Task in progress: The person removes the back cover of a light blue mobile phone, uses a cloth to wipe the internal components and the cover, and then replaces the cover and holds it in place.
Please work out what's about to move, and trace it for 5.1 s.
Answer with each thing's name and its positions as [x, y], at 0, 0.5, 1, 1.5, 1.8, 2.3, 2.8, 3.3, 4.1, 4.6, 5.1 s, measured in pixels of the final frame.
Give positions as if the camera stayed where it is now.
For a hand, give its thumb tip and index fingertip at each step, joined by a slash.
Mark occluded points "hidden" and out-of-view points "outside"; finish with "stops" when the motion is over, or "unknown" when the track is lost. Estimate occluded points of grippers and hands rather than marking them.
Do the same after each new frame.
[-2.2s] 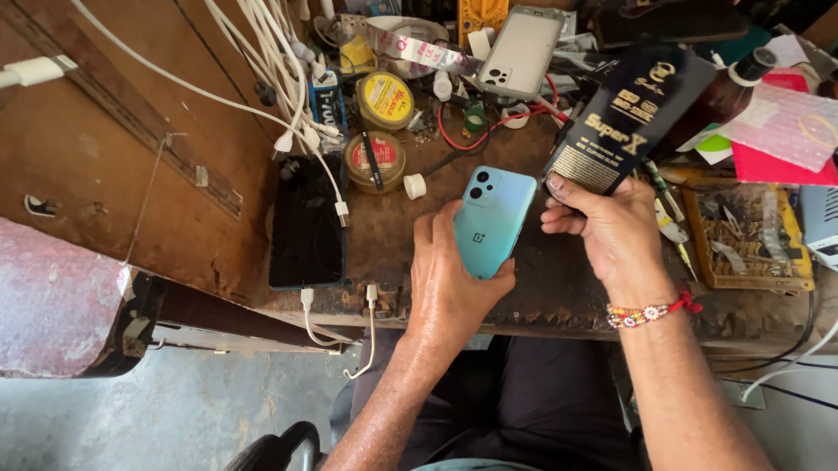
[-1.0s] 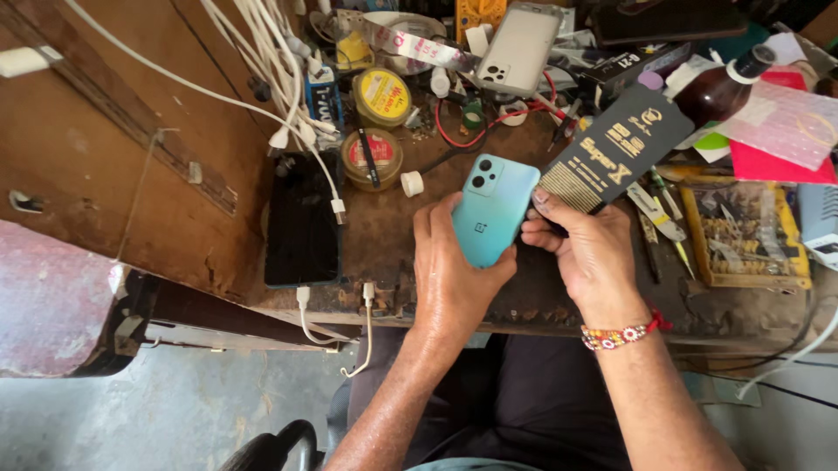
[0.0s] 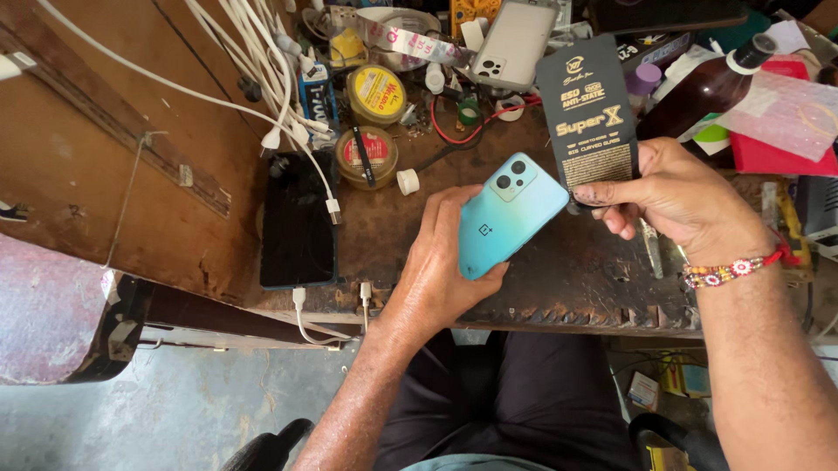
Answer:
light blue mobile phone with back cover: [505, 217] [511, 220] [505, 215] [503, 179] [509, 171] [518, 167] [523, 174] [524, 181] stops
black Super X screen protector card: [589, 122] [583, 127] [571, 124] [593, 90] [609, 90] [625, 105] [624, 107] [625, 95] [620, 91] [614, 92] [605, 92]
left hand: [501, 265]/[476, 186] [503, 268]/[483, 189] [495, 260]/[478, 181] [493, 223]/[487, 135] [516, 211]/[504, 120] [528, 204]/[520, 121] [526, 213]/[529, 129] [527, 219]/[534, 137] [529, 222]/[532, 138] stops
right hand: [585, 190]/[588, 184] [587, 194]/[591, 187] [577, 188]/[581, 181] [578, 155]/[580, 147] [586, 150]/[590, 144] [594, 162]/[591, 151] [597, 167]/[598, 155] [595, 164]/[598, 153] [591, 153]/[596, 149] stops

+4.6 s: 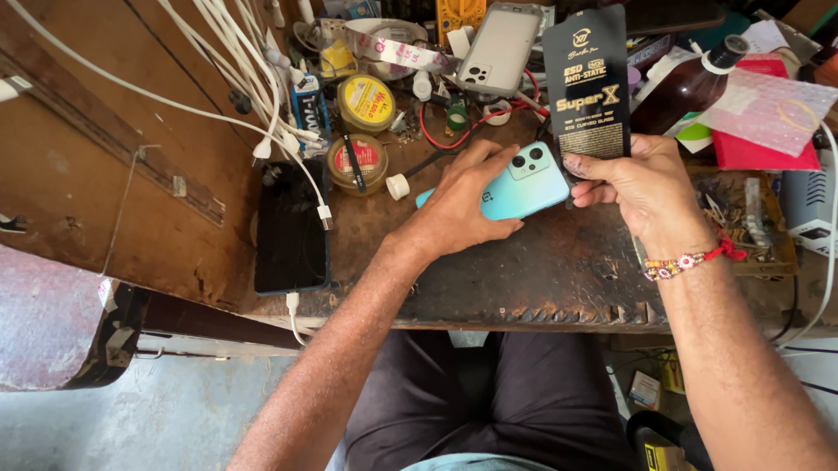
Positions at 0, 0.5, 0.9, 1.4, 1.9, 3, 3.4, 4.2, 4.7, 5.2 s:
light blue mobile phone with back cover: [511, 188] [512, 190] [512, 192] [532, 207] [515, 148] [488, 178] [495, 184] [503, 175] [493, 173] [490, 175]
black Super X screen protector card: [589, 97] [581, 97] [576, 98] [641, 59] [692, 65] outside [781, 65] [767, 89] stops
left hand: [514, 227]/[516, 145] [516, 229]/[518, 146] [516, 231]/[518, 148] [531, 247]/[542, 159] [541, 168]/[493, 95] [478, 129]/[481, 146] [448, 129]/[475, 135] [434, 160]/[483, 142] [448, 161]/[501, 140] [455, 163]/[498, 152]
right hand: [575, 157]/[577, 150] [575, 158]/[579, 151] [576, 160]/[580, 151] [617, 115]/[618, 106] [742, 81]/[761, 78] outside [822, 111]/[823, 113] [538, 224]/[550, 177] [535, 226]/[552, 215] [515, 238]/[519, 231]

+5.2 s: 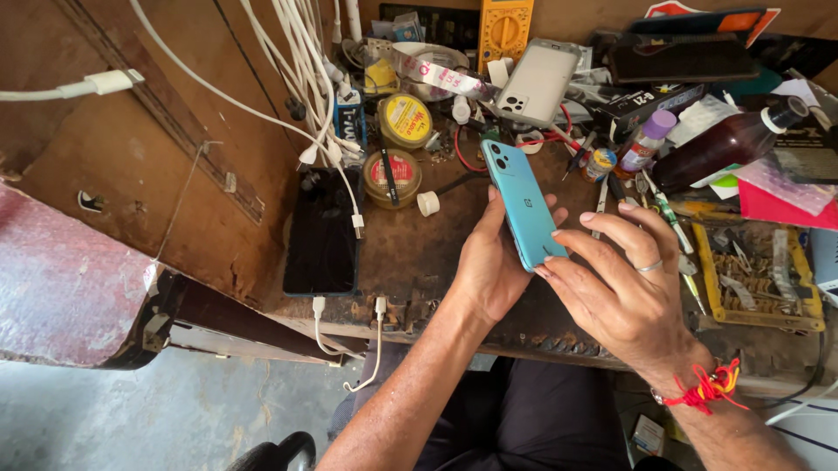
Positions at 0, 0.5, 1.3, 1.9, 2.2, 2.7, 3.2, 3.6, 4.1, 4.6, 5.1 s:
light blue mobile phone with back cover: [525, 205] [520, 197] [518, 195] [526, 197] [529, 197] [533, 200] [545, 199] [567, 198] [574, 207] [582, 213] [589, 213]
left hand: [490, 190]/[532, 184] [500, 191]/[506, 167] [500, 190]/[508, 172] [498, 189]/[518, 174] [512, 191]/[524, 175] [532, 202]/[513, 163] [530, 202]/[535, 159] [549, 217]/[538, 155] [550, 224]/[546, 168] stops
right hand: [547, 271]/[553, 265] [549, 269]/[562, 264] [564, 252]/[567, 226] [579, 225]/[576, 214] [582, 230]/[577, 222] [607, 226]/[606, 217] [611, 202]/[606, 180] [610, 194]/[594, 194] [608, 158]/[594, 161] [593, 152]/[583, 152] [597, 163]/[583, 159]

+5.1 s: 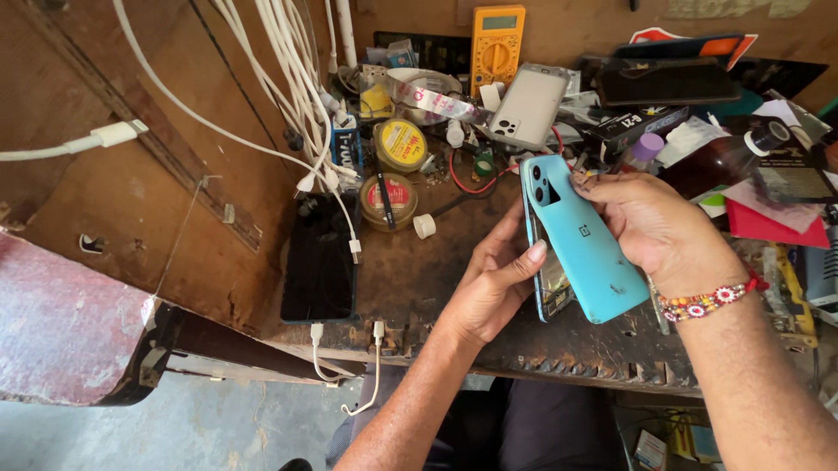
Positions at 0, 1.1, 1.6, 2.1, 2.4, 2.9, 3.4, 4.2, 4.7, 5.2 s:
light blue mobile phone with back cover: [579, 237] [554, 245] [547, 244] [540, 243] [536, 242] [533, 242] [531, 240] [544, 239] stops
left hand: [544, 249]/[535, 193] [472, 172]/[538, 151] [468, 182]/[527, 163] [465, 185]/[520, 170] [463, 185]/[518, 168] [461, 185]/[516, 168] [461, 185]/[515, 171] [462, 181]/[509, 168] [463, 185]/[509, 171] [462, 185]/[504, 174]
right hand: [585, 187]/[570, 183] [542, 182]/[536, 186] [537, 183]/[534, 186] [524, 186]/[527, 182] [522, 185]/[523, 183] [521, 186]/[522, 183] [520, 187]/[522, 180] [510, 180]/[516, 179] [508, 185]/[509, 173] [512, 188]/[512, 172]

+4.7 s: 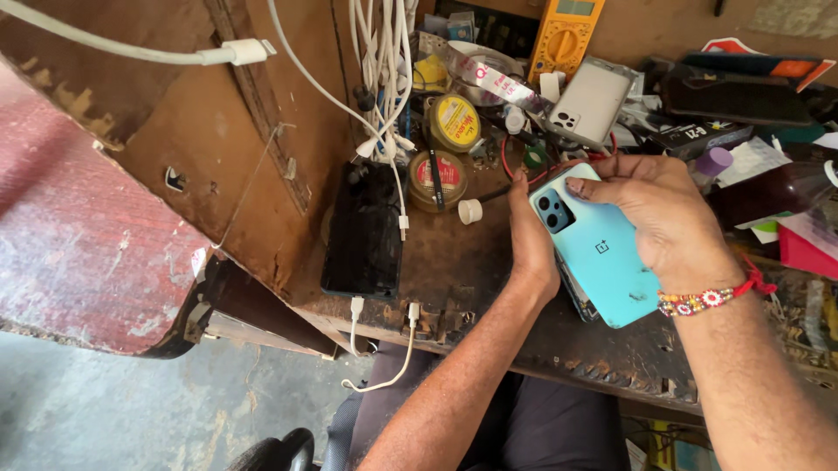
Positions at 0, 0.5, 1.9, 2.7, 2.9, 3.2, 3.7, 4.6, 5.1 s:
light blue mobile phone with back cover: [597, 246] [591, 245] [588, 244] [572, 248] [576, 252] [576, 247] [605, 233] [609, 229] [604, 226]
left hand: [519, 176]/[568, 170] [518, 177]/[561, 172] [514, 177]/[572, 168] [497, 172]/[573, 175] [496, 171]/[570, 179] [496, 171]/[569, 172] [596, 206]/[555, 164] [601, 215]/[574, 171] [598, 212]/[547, 157]
right hand: [575, 185]/[576, 172] [577, 188]/[580, 172] [580, 191]/[582, 173] [597, 325]/[612, 282] [584, 334]/[597, 276] [609, 309]/[613, 275] [691, 245]/[695, 229] [731, 276]/[733, 256] [692, 296]/[672, 271]

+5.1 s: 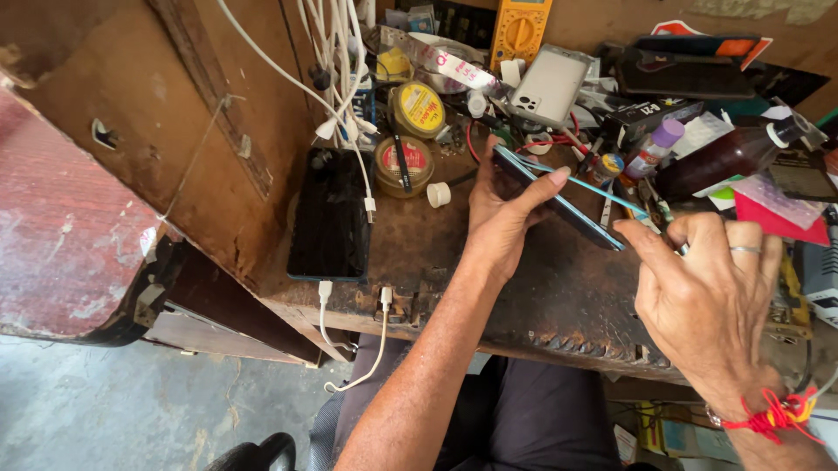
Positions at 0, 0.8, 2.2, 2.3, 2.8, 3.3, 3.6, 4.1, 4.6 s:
light blue mobile phone with back cover: [566, 195] [565, 192] [560, 200] [560, 199] [553, 187] stops
left hand: [558, 180]/[508, 135] [571, 195]/[511, 134] [576, 192]/[529, 133] [577, 193]/[528, 133] stops
right hand: [652, 254]/[631, 231] [597, 185]/[597, 155] [563, 178]/[559, 162] [565, 177]/[561, 163] [567, 178]/[565, 164] [566, 175]/[566, 164] [568, 175]/[567, 161] [568, 169]/[567, 157] [571, 163]/[571, 157]

